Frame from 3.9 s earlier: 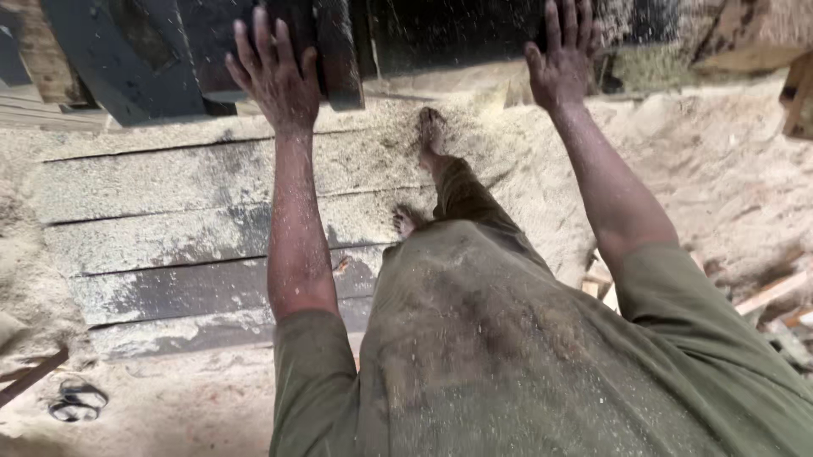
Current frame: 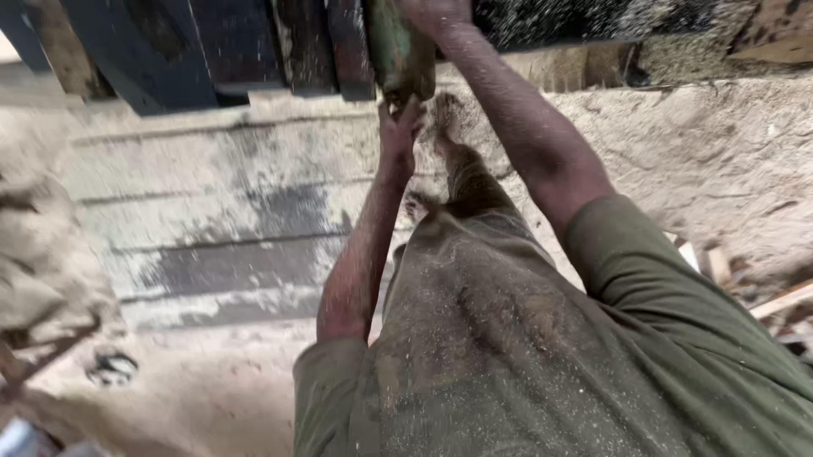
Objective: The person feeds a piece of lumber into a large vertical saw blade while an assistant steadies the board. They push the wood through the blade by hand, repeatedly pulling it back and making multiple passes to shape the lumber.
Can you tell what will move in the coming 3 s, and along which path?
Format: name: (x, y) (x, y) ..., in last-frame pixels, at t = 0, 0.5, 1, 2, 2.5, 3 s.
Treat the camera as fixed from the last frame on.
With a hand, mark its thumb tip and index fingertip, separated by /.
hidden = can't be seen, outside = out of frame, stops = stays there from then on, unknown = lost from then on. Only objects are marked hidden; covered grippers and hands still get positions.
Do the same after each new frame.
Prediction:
greenish bark-covered lumber: (400, 48) (387, 16) hidden hidden hidden hidden
left hand: (415, 92)/(394, 83) (394, 243)/(374, 239) (387, 230)/(371, 225) (346, 38)/(306, 16) (345, 53)/(311, 29) (404, 78)/(377, 57)

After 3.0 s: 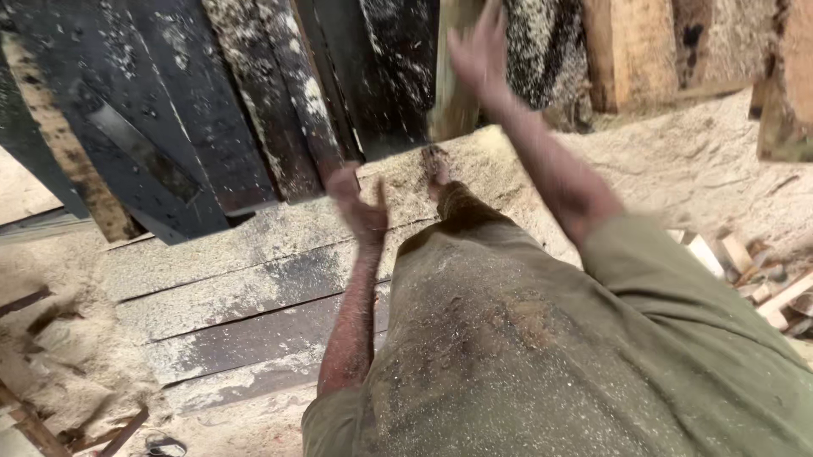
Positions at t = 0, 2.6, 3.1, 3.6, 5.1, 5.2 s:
rough brown plank: (631, 53) (631, 53) (631, 53) (611, 44) (471, 265) (466, 271)
left hand: (382, 168)/(356, 154) (342, 76)/(307, 57) (415, 308)/(395, 310) (407, 252)/(396, 250) (480, 333)/(474, 312) (476, 347)/(470, 323)

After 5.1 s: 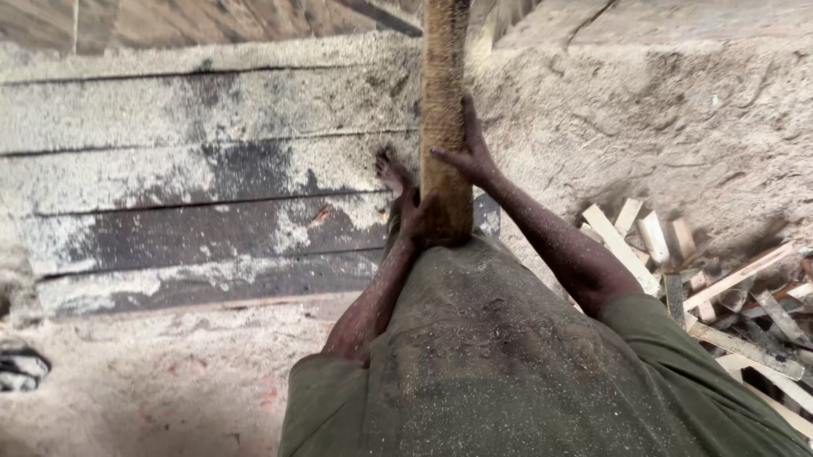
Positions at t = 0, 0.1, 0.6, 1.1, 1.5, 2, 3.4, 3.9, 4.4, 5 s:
rough brown plank: (445, 114) (437, 124) (406, 96) (393, 32) outside outside hidden hidden hidden hidden
left hand: (442, 181)/(437, 173) (434, 199)/(430, 187) (404, 173)/(407, 169) (394, 119)/(389, 121) (390, 60)/(390, 69) outside outside outside outside outside
right hand: (423, 147)/(469, 75) (418, 164)/(460, 93) (391, 131)/(428, 54) (378, 67)/outside (370, 9)/outside outside unknown

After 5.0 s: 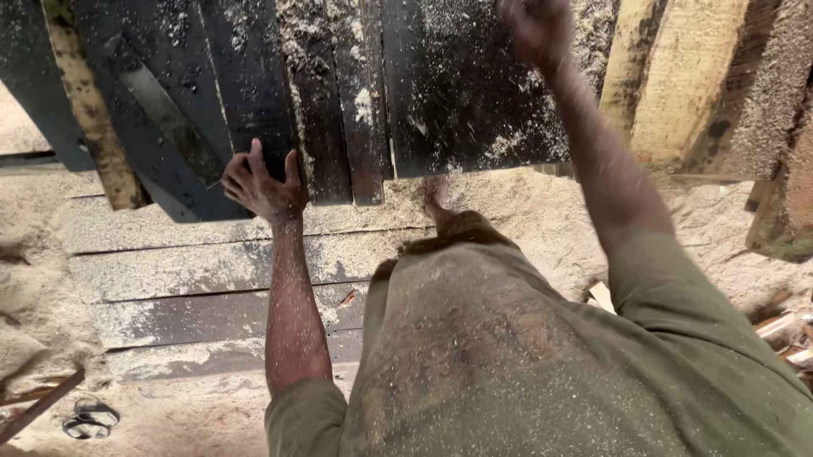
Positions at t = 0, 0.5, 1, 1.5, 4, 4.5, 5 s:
narrow dark-spotted wood slab: (630, 63) (530, 148) (447, 273) (416, 281) (391, 69) hidden hidden
thick pale yellow lumber: (686, 79) (686, 79) (686, 79) (686, 79) (686, 79) (634, 110) (614, 133)
left hand: (292, 141)/(251, 132) (363, 173)/(315, 153) (445, 336)/(428, 307) (423, 330)/(416, 306) (369, 143)/(345, 127) (634, 90)/(628, 16) (586, 142)/(565, 113)

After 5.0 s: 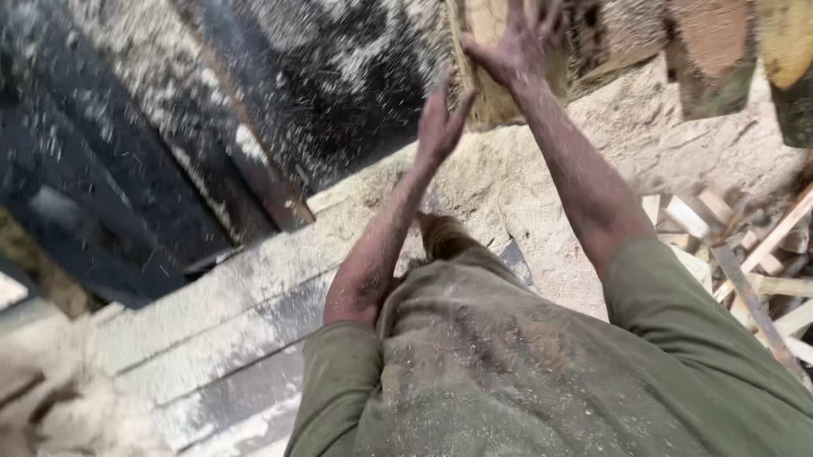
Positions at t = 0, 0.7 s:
thick pale yellow lumber: (502, 63) (447, 178)
left hand: (477, 84)/(455, 66) (457, 219)/(399, 186)
right hand: (443, 44)/outside (479, 175)/(458, 156)

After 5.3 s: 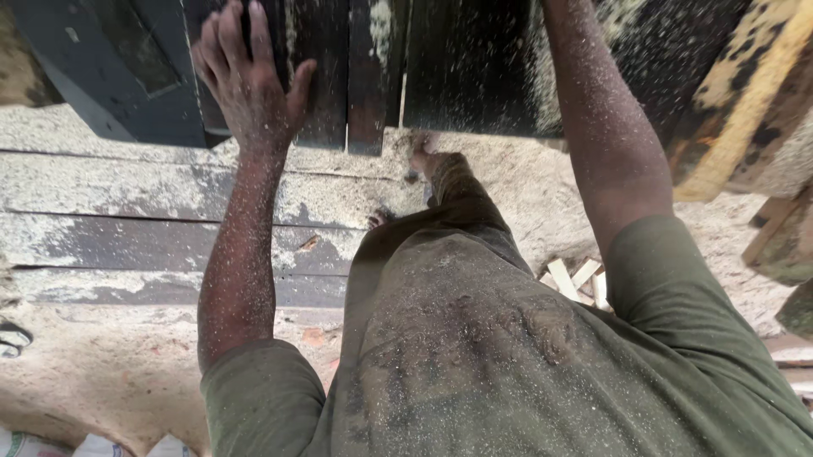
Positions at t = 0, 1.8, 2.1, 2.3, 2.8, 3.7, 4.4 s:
thick pale yellow lumber: hidden hidden hidden hidden (580, 105) (424, 162) (438, 71)
left hand: (313, 60)/(251, 3) (297, 59)/(246, 12) (296, 59)/(245, 11) (293, 63)/(243, 16) (364, 92)/(311, 37) (379, 235)/(374, 203) (394, 130)/(385, 120)

